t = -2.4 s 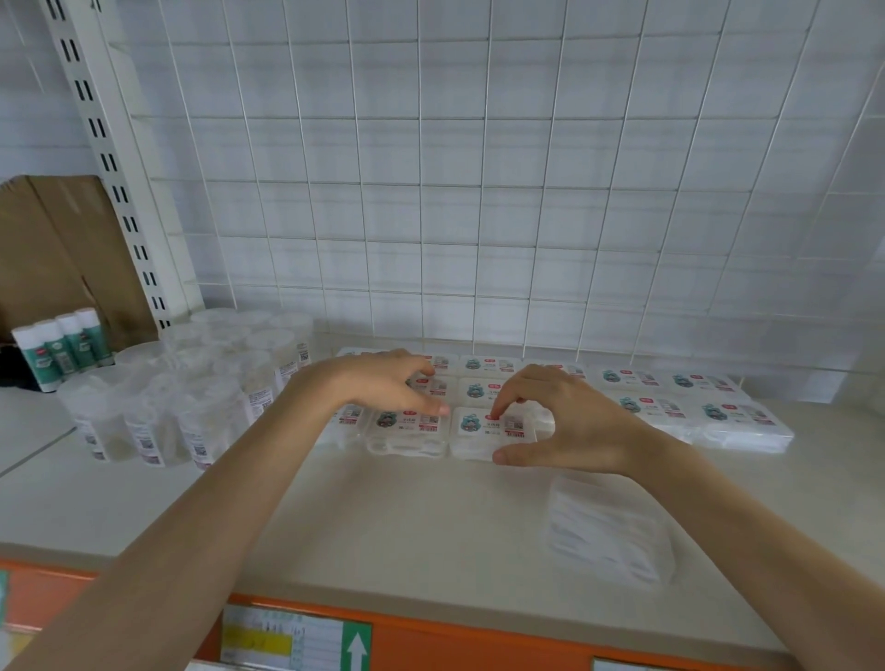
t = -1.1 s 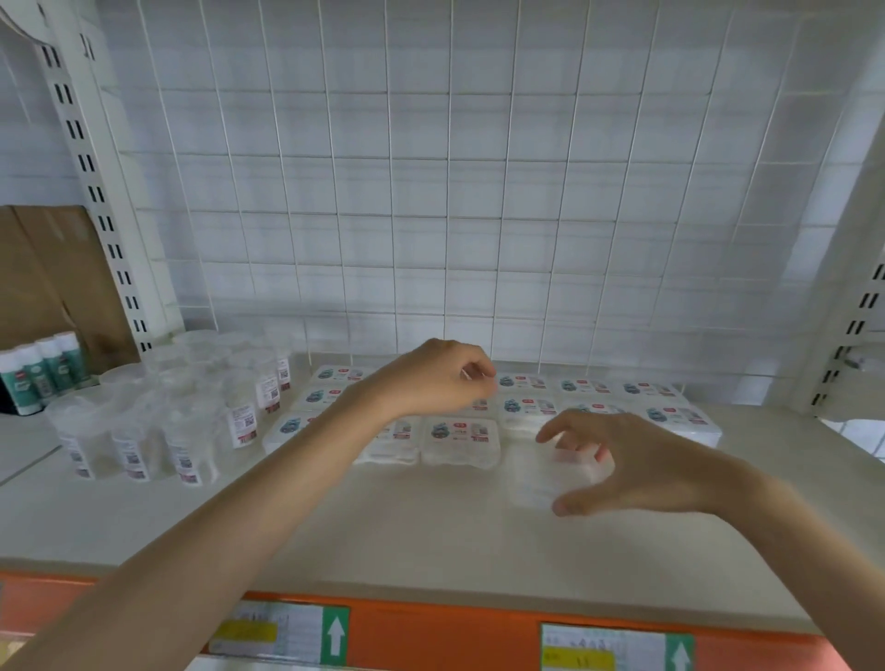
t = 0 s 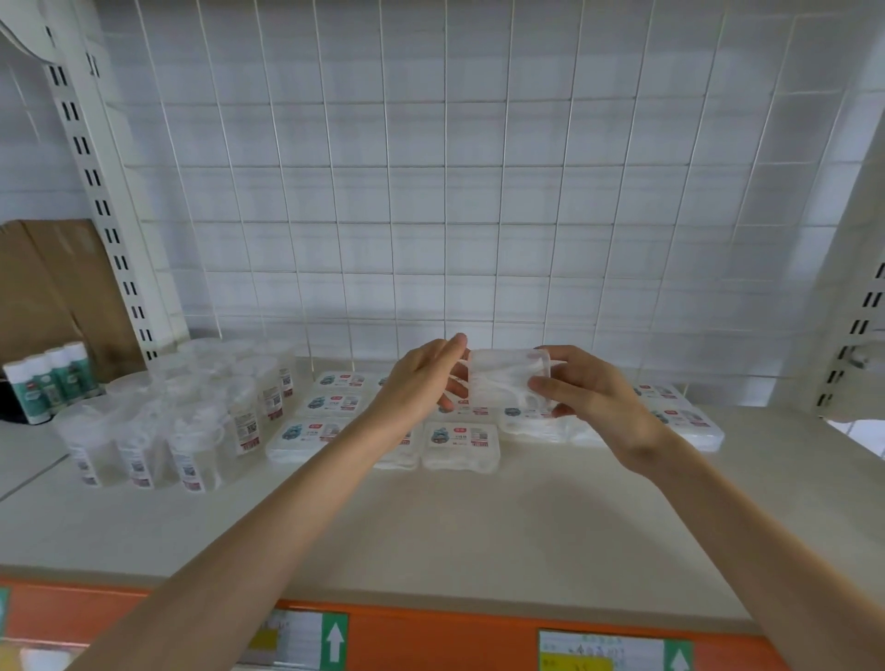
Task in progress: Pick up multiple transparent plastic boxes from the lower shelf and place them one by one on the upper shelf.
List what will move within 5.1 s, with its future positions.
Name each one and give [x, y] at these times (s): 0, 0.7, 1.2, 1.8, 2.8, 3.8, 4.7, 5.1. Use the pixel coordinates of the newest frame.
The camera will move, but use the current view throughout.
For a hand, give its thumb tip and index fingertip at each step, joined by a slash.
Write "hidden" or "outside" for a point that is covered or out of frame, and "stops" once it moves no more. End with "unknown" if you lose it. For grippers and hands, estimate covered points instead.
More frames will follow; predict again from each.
transparent plastic box with label: [506, 379] [505, 385] [511, 391] [511, 398] [550, 452] [542, 449] stops
left hand: [463, 334]/[474, 360] [482, 370]/[478, 356] [499, 369]/[489, 364] [490, 380]/[504, 380] [484, 483]/[476, 421] [491, 485]/[476, 421] [637, 618]/[574, 486] outside
right hand: [533, 383]/[523, 361] [547, 374]/[532, 361] [531, 393]/[527, 363] [515, 442]/[513, 383] [541, 477]/[549, 429] [530, 464]/[540, 428] [703, 566]/[709, 474] outside/[823, 643]

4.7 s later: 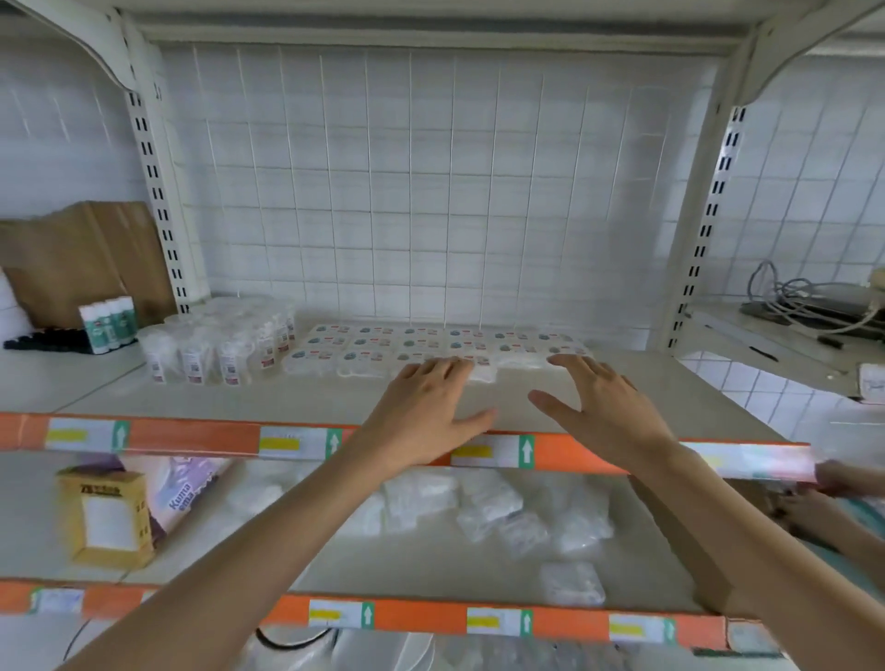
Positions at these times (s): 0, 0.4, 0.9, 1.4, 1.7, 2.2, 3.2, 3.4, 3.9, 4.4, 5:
transparent plastic box with label: [491, 495] [491, 495] [491, 495] [491, 495] [491, 495] [485, 513] [466, 545] [464, 563] [480, 570] [472, 416] [475, 321]
transparent plastic box with label: [524, 533] [524, 533] [524, 533] [524, 533] [524, 533] [518, 547] [525, 540] [536, 554] [575, 561] [572, 441] [521, 391]
left hand: [496, 407]/[474, 358] [532, 507]/[501, 444] [500, 599]/[482, 543] [471, 550]/[479, 503] [490, 526]/[501, 494] [470, 535]/[470, 520] [455, 566]/[453, 521] [455, 587]/[454, 537] [472, 602]/[475, 528] [484, 450]/[469, 385] [484, 339]/[474, 299]
right hand: [534, 387]/[550, 352] [574, 457]/[582, 413] [560, 573]/[552, 533] [541, 559]/[518, 524] [535, 554]/[509, 523] [514, 559]/[516, 530] [521, 558]/[519, 520] [530, 573]/[528, 532] [566, 588]/[556, 531] [566, 467]/[561, 417] [512, 412]/[505, 373]

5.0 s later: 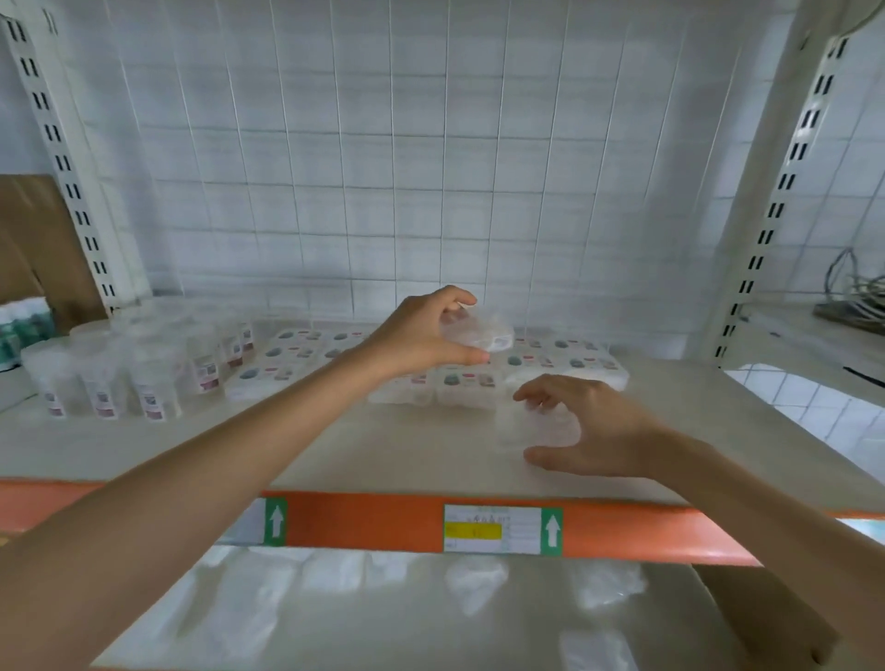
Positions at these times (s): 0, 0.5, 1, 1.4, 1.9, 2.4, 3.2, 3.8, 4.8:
transparent plastic box with label: [477, 331] [511, 319] [497, 321] [509, 313] [510, 320] [519, 319] [527, 334] [551, 366] [544, 379]
left hand: [489, 354]/[475, 300] [519, 344]/[507, 292] [488, 287]/[475, 285] [481, 300]/[487, 335] [489, 324]/[493, 313] [502, 317]/[496, 313] [496, 316]/[504, 314] [486, 378]/[483, 365] [482, 394]/[485, 362]
right hand: [525, 454]/[516, 399] [550, 310]/[547, 322] [521, 332]/[520, 308] [531, 333]/[529, 309] [537, 312]/[530, 301] [526, 326]/[529, 302] [513, 359]/[519, 323] [541, 381]/[543, 347] [536, 397]/[532, 372]

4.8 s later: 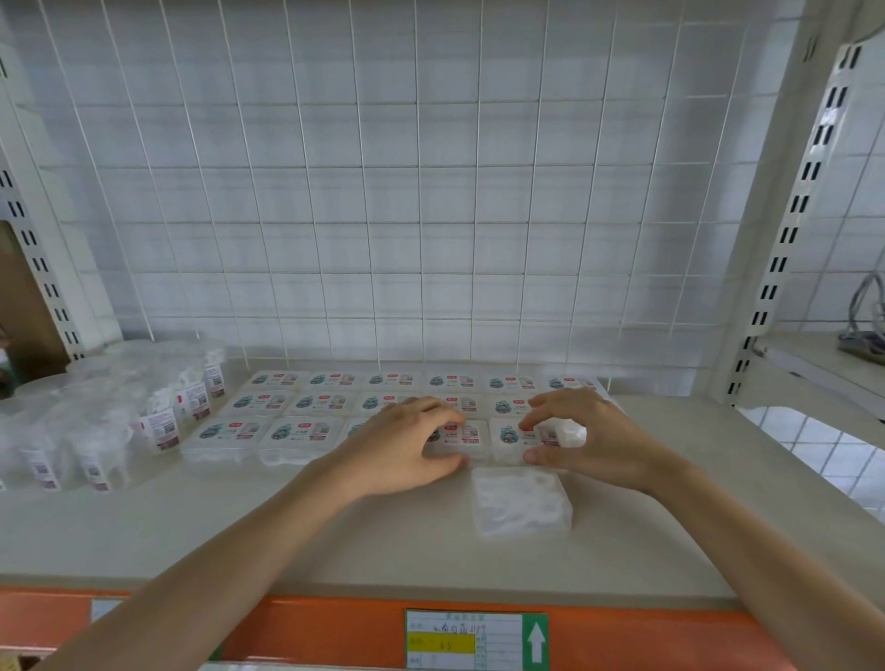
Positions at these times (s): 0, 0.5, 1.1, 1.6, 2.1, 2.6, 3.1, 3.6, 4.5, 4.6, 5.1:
transparent plastic box with label: [520, 501] [520, 501] [522, 476] [533, 423] [513, 390] [509, 381] [512, 385] [527, 403] [525, 400] [525, 405] [553, 392]
left hand: [464, 451]/[468, 412] [467, 443]/[466, 414] [457, 426]/[461, 415] [499, 392]/[494, 400] [481, 382]/[480, 369] [467, 355]/[471, 384] [478, 389]/[477, 357] [486, 389]/[492, 363] [480, 385]/[494, 382] [480, 383]/[494, 385] [500, 411]/[496, 411]
right hand: [523, 456]/[519, 427] [519, 451]/[525, 425] [513, 501]/[505, 452] [515, 449]/[526, 389] [546, 383]/[537, 385] [545, 400]/[538, 370] [551, 390]/[544, 359] [545, 394]/[534, 370] [521, 435]/[529, 362] [521, 439]/[524, 382] [543, 415]/[549, 376]

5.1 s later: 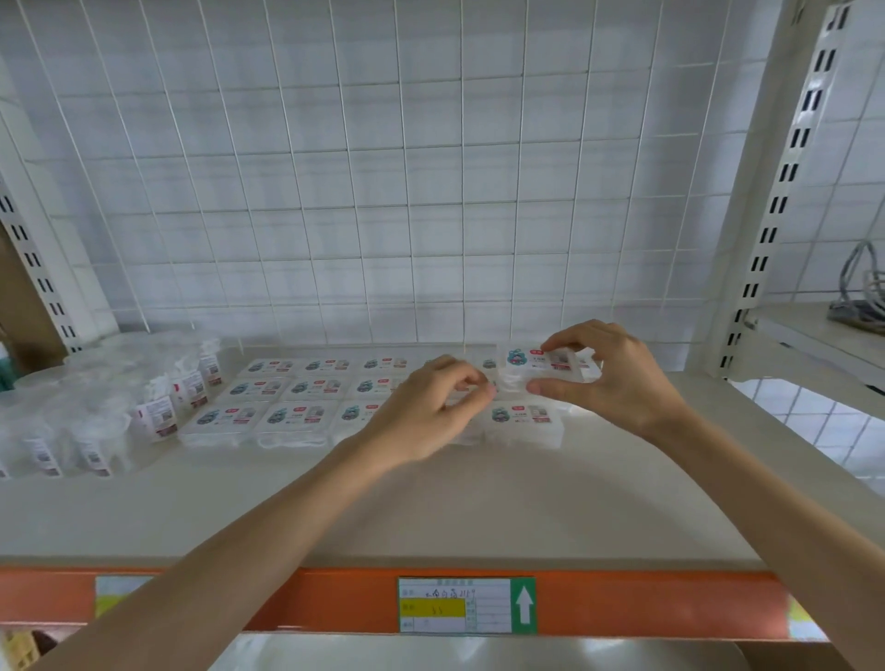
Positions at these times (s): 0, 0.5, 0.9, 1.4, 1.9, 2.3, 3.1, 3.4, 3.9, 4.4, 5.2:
transparent plastic box with label: [542, 368] [595, 404] [608, 420] [605, 423] [602, 422] [602, 420] [603, 429] stops
transparent plastic box: hidden hidden hidden hidden hidden hidden outside outside outside outside [541, 657]
left hand: [490, 388]/[487, 389] [505, 435]/[501, 406] [504, 435]/[498, 408] [505, 433]/[501, 403] [506, 434]/[505, 400] [522, 437]/[504, 403] [479, 496]/[468, 413] [432, 629]/[422, 510] outside outside [466, 654]/[461, 604]
right hand: [531, 390]/[539, 353] [591, 433]/[592, 395] [606, 440]/[601, 403] [597, 444]/[591, 409] [592, 438]/[587, 405] [585, 430]/[585, 400] [565, 487]/[569, 423] [524, 623]/[528, 526] outside outside outside/[536, 630]

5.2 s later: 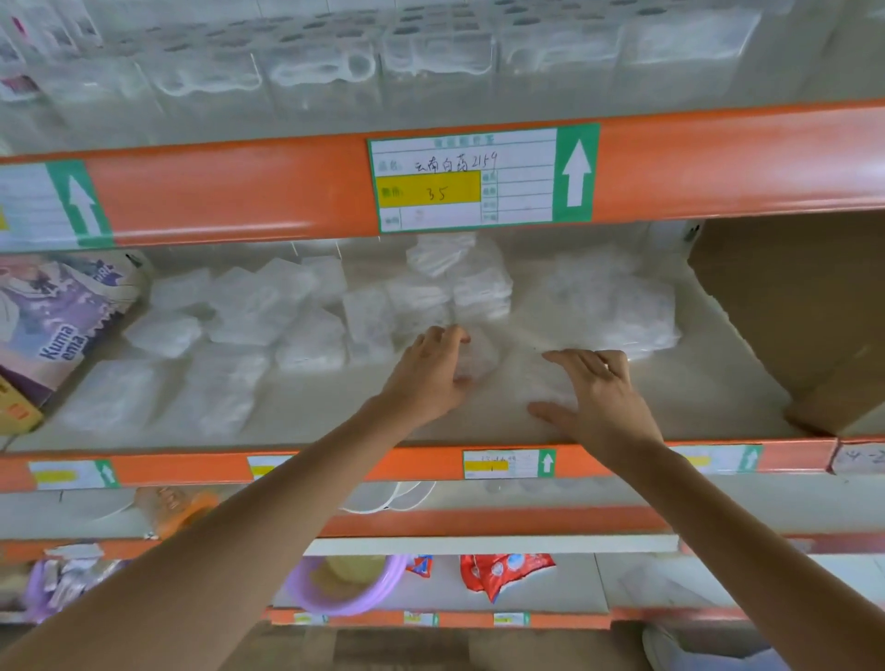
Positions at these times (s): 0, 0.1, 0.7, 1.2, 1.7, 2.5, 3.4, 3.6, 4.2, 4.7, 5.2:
transparent plastic box with label: [473, 356] [464, 363] [411, 393] [297, 476] outside outside outside outside outside outside outside
transparent plastic box: [545, 383] [542, 385] [534, 387] [485, 417] [413, 348] outside hidden hidden hidden hidden hidden
left hand: [470, 376]/[463, 336] [460, 386]/[453, 340] [407, 428]/[408, 358] [299, 520]/[327, 414] outside/[6, 339] outside outside outside outside outside outside
right hand: [530, 405]/[544, 351] [531, 410]/[544, 359] [519, 405]/[531, 360] [450, 468]/[462, 397] [278, 487]/[323, 294] outside outside outside outside outside outside

